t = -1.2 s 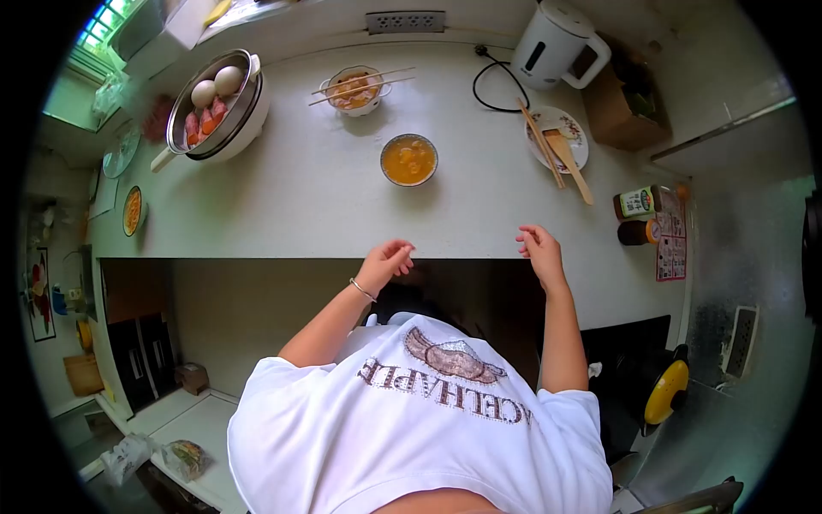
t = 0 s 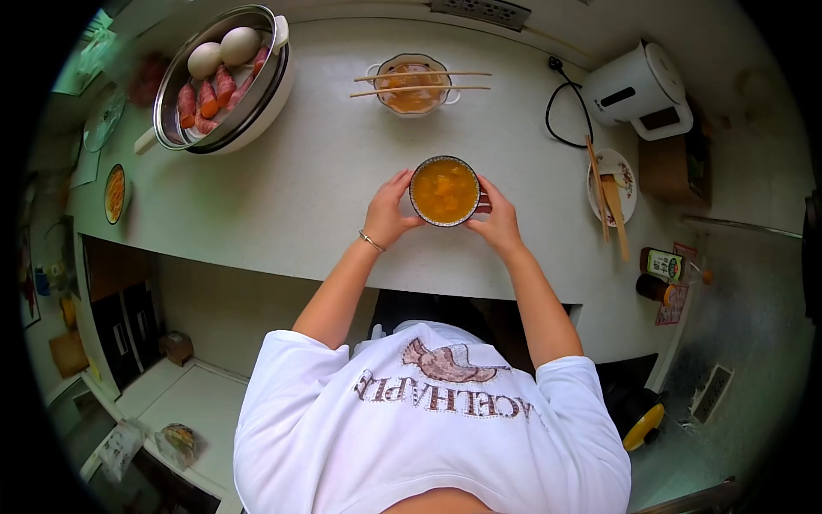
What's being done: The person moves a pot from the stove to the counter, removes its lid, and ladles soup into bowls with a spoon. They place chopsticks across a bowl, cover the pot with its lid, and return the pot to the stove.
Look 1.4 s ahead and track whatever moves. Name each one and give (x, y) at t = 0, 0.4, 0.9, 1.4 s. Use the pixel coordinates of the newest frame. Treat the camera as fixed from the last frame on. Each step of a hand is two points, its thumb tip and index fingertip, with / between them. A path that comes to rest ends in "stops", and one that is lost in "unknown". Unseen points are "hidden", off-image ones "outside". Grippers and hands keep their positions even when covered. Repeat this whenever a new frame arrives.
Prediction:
patterned cup of orange soup: (444, 191) (371, 188) (343, 188) (346, 189)
left hand: (429, 221)/(416, 172) (366, 218)/(341, 176) (339, 217)/(315, 180) (334, 224)/(305, 188)
right hand: (463, 220)/(478, 177) (398, 212)/(402, 164) (369, 210)/(370, 164) (383, 210)/(386, 163)

